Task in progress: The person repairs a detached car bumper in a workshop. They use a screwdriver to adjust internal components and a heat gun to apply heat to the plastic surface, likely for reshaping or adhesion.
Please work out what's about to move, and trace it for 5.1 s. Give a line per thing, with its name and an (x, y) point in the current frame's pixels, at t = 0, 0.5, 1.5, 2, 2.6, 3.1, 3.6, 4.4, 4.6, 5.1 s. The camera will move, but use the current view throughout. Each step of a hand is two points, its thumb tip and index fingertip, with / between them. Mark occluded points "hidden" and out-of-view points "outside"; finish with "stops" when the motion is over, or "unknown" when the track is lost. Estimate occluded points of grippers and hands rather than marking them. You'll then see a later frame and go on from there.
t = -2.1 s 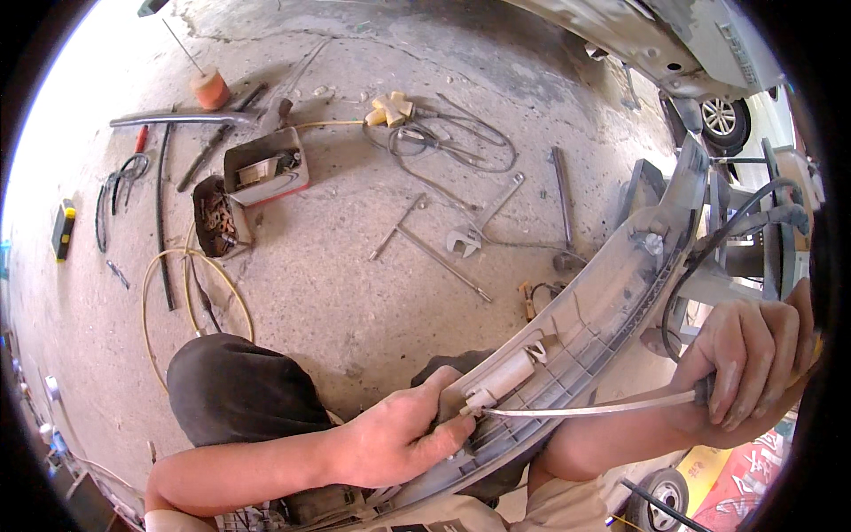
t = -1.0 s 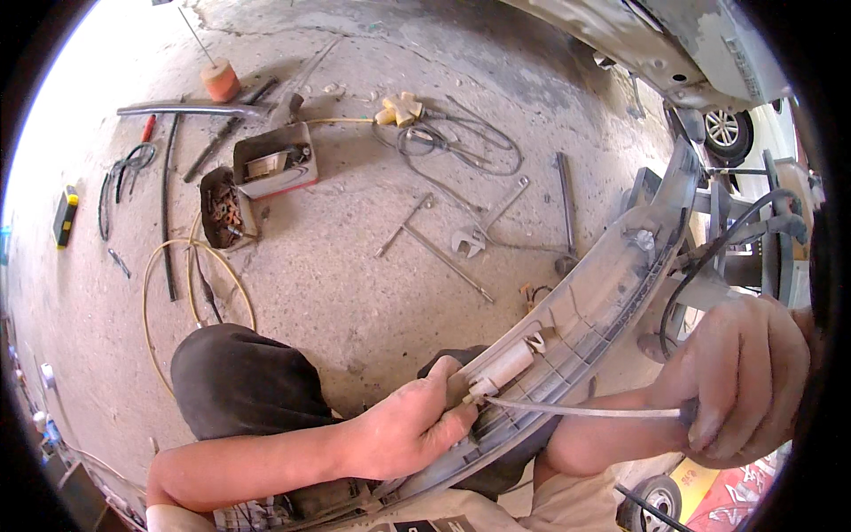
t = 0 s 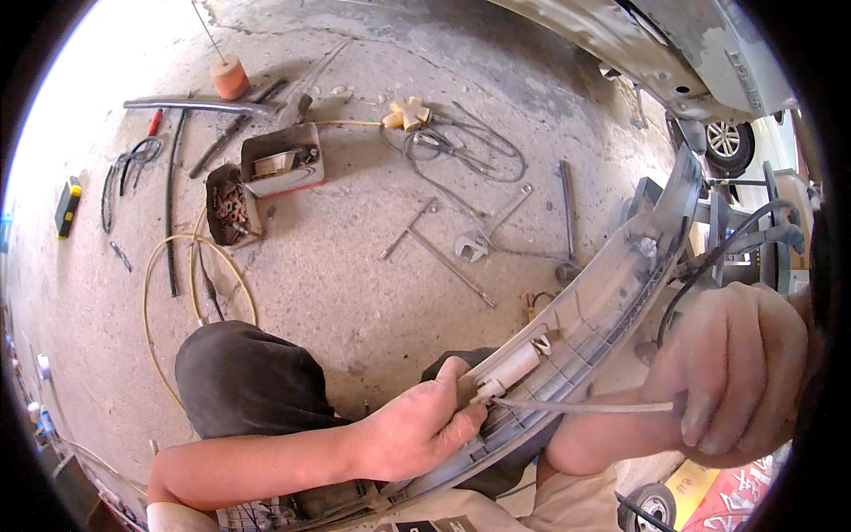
long gray plastic car trim panel: (555, 352) (536, 348) (521, 353) (516, 358) (514, 361) (513, 366) (510, 364) (517, 370) stops
yellow-handled screwdriver: (652, 407) (733, 371) (575, 385) (569, 392) (569, 393) (567, 398) (568, 393) (574, 400) stops
left hand: (484, 411)/(456, 388) (458, 412)/(445, 368) (405, 448)/(388, 430) (384, 451)/(377, 432) (398, 448)/(417, 425) (382, 452)/(399, 433) (322, 407)/(336, 364) (398, 343)/(398, 347) (377, 361)/(384, 358) (418, 376)/(417, 367)
right hand: (770, 293)/(793, 293) (721, 383)/(781, 314) (522, 405)/(548, 361) (516, 405)/(540, 364) (514, 409)/(542, 367) (515, 413)/(542, 372) (514, 410)/(540, 367) (516, 418)/(542, 376) (514, 422)/(539, 379) (517, 418)/(543, 373)

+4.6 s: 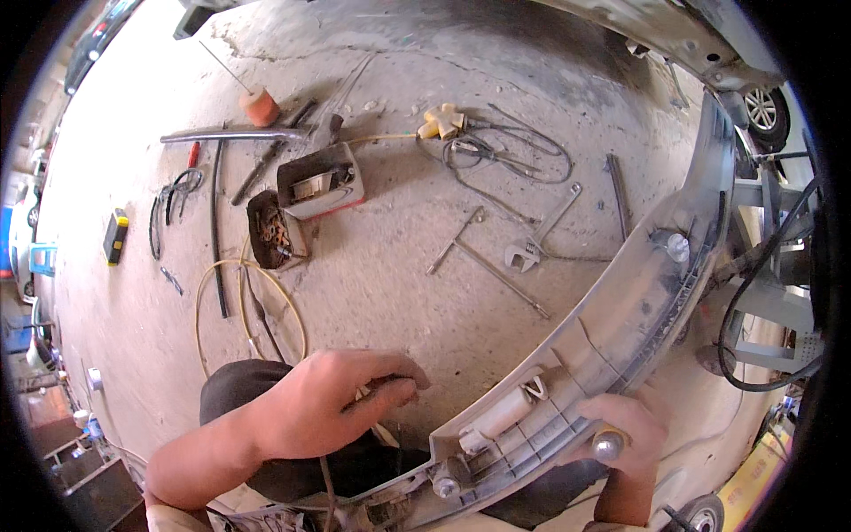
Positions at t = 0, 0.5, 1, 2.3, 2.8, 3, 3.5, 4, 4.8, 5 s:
long gray plastic car trim panel: (553, 403) (554, 398) (551, 399) outside hidden hidden outside (81, 471) (67, 402) (56, 404)
yellow-handled screwdriver: (608, 446) (610, 443) (611, 441) (449, 425) (449, 425) (449, 425) hidden hidden hidden hidden
left hand: (403, 388)/(414, 383) (444, 406)/(449, 393) (445, 488)/(464, 460) outside unknown
right hand: (553, 452)/(583, 406) (555, 448)/(586, 401) (552, 451)/(586, 401) (520, 506)/(521, 474) outside/(511, 508) (564, 482)/(563, 433) (232, 341)/(274, 313) (32, 297)/(45, 290) (29, 260)/(36, 256) (35, 263)/(41, 256)

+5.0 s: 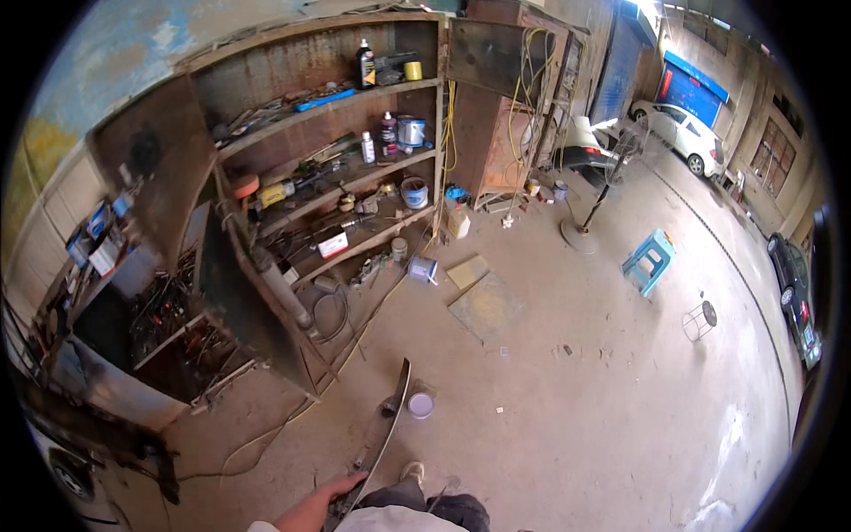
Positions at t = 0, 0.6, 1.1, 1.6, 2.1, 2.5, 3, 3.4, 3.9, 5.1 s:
long gray plastic car trim panel: (374, 446) (420, 356) (371, 308) (356, 295) (342, 282) (331, 272) (408, 345) (470, 371) (493, 382) (446, 526)
black plastic tool case: (392, 64) (392, 64) (392, 64) (385, 59) (389, 60) (393, 46) hidden hidden hidden (303, 456)
left hand: (368, 476)/(361, 485) (422, 386)/(408, 409) (380, 302)/(383, 320) (343, 234)/(346, 254) (340, 227)/(344, 249) (350, 250)/(357, 274) (415, 319)/(426, 340) (430, 326)/(442, 351) (459, 357)/(476, 374) outside/(466, 522)
right hand: (517, 530)/outside (562, 357)/(560, 358) (432, 131)/(433, 133) (389, 62)/(391, 71) (398, 58)/(401, 67) (413, 44)/(405, 46) (382, 107)/(375, 115) (384, 245)/(386, 258) (382, 241)/(384, 252) (291, 420)/(298, 428)

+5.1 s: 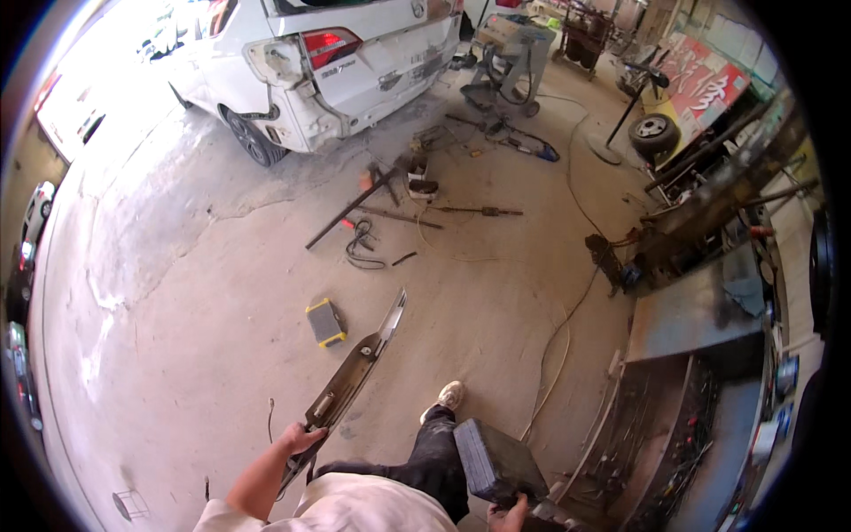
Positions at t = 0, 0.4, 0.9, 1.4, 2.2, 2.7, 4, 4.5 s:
long gray plastic car trim panel: (330, 406) (373, 346) (385, 261) (372, 258) (366, 296) (369, 300) (356, 278) (356, 278)
black plastic tool case: (499, 463) (572, 345) (489, 196) (404, 230) (387, 267) stops
left hand: (329, 431)/(308, 438) (385, 369)/(363, 390) (405, 293)/(394, 319) (388, 286)/(384, 301) (378, 308)/(376, 323) (381, 311)/(378, 328) (503, 308)/(508, 309) (499, 307)/(504, 308)
right hand: (523, 492)/(513, 489) (600, 371)/(593, 375) (525, 205)/(531, 213) (424, 231)/(426, 232) (411, 266)/(416, 269) (428, 218)/(430, 219) (517, 263)/(514, 277) (520, 268)/(517, 282)

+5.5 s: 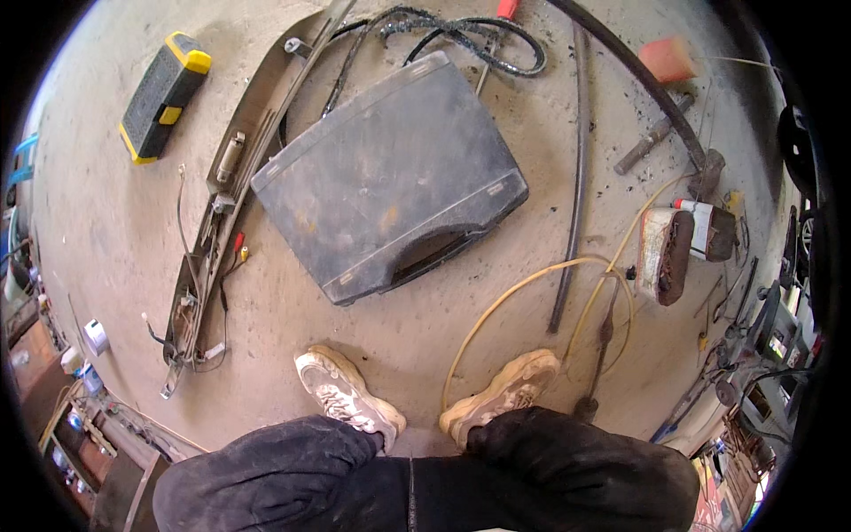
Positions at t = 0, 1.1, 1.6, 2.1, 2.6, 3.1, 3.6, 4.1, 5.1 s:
red and white rectangular tin: (709, 231) (709, 231) (709, 231) (703, 235) (671, 324) (700, 331) stops
cut-open container of rusty hardware: (666, 255) (666, 255) (666, 255) (666, 255) (666, 255) (661, 249) (641, 284) (652, 308) (652, 308)
yellow power socket with extension cord: (734, 203) (734, 203) (734, 203) (734, 203) (734, 203) (734, 203) (734, 203) (739, 203) (769, 256)
left hand: (386, 409)/(386, 413) (237, 365)/(242, 364) (451, 227)/(457, 143) (471, 215)/(483, 153) (483, 217)/(490, 163) (496, 221)/(495, 169) (493, 218)/(499, 168) (492, 217)/(495, 169) (574, 225)/(558, 207)
right hand: (476, 409)/(452, 403) (650, 333)/(645, 337) (699, 258)/(695, 263) (689, 255)/(691, 258) (682, 340)/(687, 343) (674, 225)/(670, 217) (650, 299)/(658, 286) (627, 216)/(641, 207) (593, 367)/(603, 346)

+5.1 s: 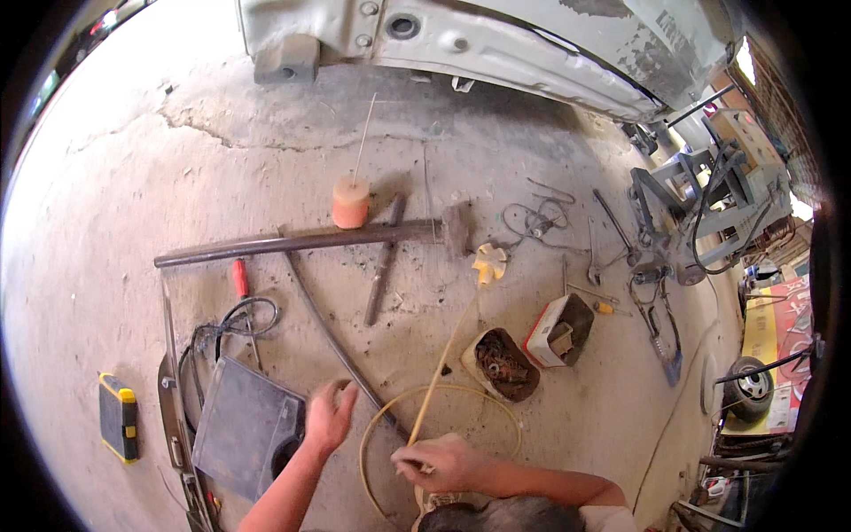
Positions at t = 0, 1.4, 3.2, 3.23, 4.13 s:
black plastic tool case: (249, 428) (248, 430) (250, 409) (251, 403) (251, 391)
yellow power socket with extension cord: (489, 263) (399, 447) (329, 496) stops
left hand: (355, 391)/(348, 384) (286, 502)/(281, 495) (194, 412)/(159, 384) (195, 414)/(159, 387) (253, 449)/(256, 443)
right hand: (406, 468)/(395, 454) (447, 480)/(458, 469) (301, 281)/(301, 287) (294, 268)/(294, 274) (274, 456)/(282, 448)

